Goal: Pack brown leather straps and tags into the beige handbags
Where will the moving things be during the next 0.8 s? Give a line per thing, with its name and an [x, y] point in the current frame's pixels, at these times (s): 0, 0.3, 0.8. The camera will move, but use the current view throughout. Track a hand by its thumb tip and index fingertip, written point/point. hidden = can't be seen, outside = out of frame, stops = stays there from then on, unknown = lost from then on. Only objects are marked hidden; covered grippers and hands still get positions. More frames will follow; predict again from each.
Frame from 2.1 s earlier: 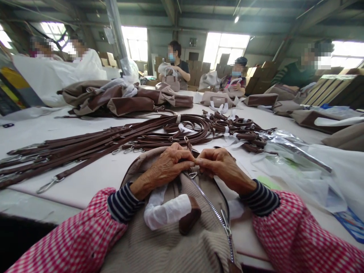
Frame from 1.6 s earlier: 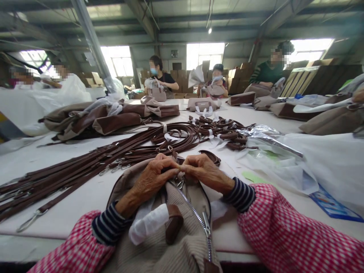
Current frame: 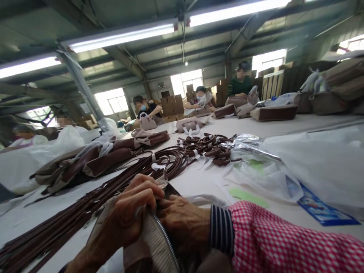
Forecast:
beige handbag: [151, 243] outside outside
coiled brown leather strap: [168, 191] [172, 209] [179, 201]
left hand: [151, 204]/[150, 217] [130, 223]/[134, 238] [125, 245]/[151, 233]
right hand: [165, 258]/[163, 237] [176, 232]/[179, 225] [178, 214]/[183, 211]

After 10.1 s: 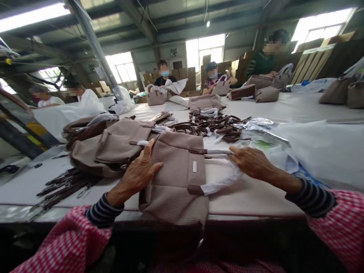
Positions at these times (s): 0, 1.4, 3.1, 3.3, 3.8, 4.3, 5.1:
beige handbag: [173, 178] [190, 198] [187, 199] [189, 195] [181, 201] [177, 200] [178, 203]
left hand: [161, 161]/[153, 140] [219, 169]/[203, 167] [203, 157]/[206, 159] [205, 182]/[219, 189] [190, 171]/[193, 176] [186, 169]/[193, 172] [193, 169]/[193, 170]

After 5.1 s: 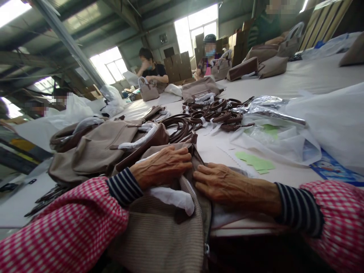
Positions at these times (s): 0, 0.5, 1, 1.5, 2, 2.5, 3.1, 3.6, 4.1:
beige handbag: [168, 216] [173, 204] [167, 215] [180, 212] [185, 208] [177, 211] [173, 213] [167, 205] [170, 208]
right hand: [203, 189]/[201, 191] [202, 199]/[204, 200] [202, 193]/[204, 196] [193, 165]/[192, 169] [178, 166]/[179, 166] [178, 168]/[177, 166] [176, 167]/[177, 170] [186, 175]/[187, 177] [191, 191]/[185, 182]

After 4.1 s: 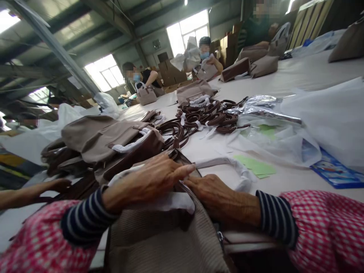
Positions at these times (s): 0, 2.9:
beige handbag: [165, 224] [163, 211]
left hand: [189, 174]/[183, 178] [173, 198]/[172, 207]
right hand: [188, 201]/[182, 191] [208, 174]/[213, 181]

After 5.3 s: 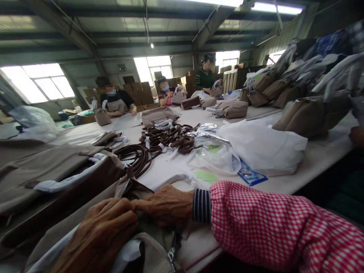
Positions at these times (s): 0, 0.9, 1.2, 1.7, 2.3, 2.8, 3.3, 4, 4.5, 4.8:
beige handbag: [122, 235] [128, 233] [129, 240] [117, 267] outside [108, 270] [113, 251] [116, 247] [111, 269] [110, 272]
coiled brown leather strap: hidden hidden hidden hidden hidden hidden [156, 147] [155, 141] [148, 191] [150, 191]
left hand: [135, 226]/[130, 238] [136, 213]/[131, 225] [137, 212]/[132, 225] [134, 213]/[129, 226] [130, 212]/[125, 222] [123, 210]/[120, 217] [126, 208]/[124, 216] [123, 211]/[124, 216] [122, 207]/[121, 215] [121, 209]/[118, 217]
right hand: [151, 219]/[136, 212] [238, 183]/[246, 190] [241, 192]/[246, 194] [225, 171]/[231, 175] [154, 271]/outside [154, 218]/[164, 222] [159, 146]/[159, 148] [159, 147]/[159, 149] [154, 211]/[154, 217] [186, 175]/[192, 178]

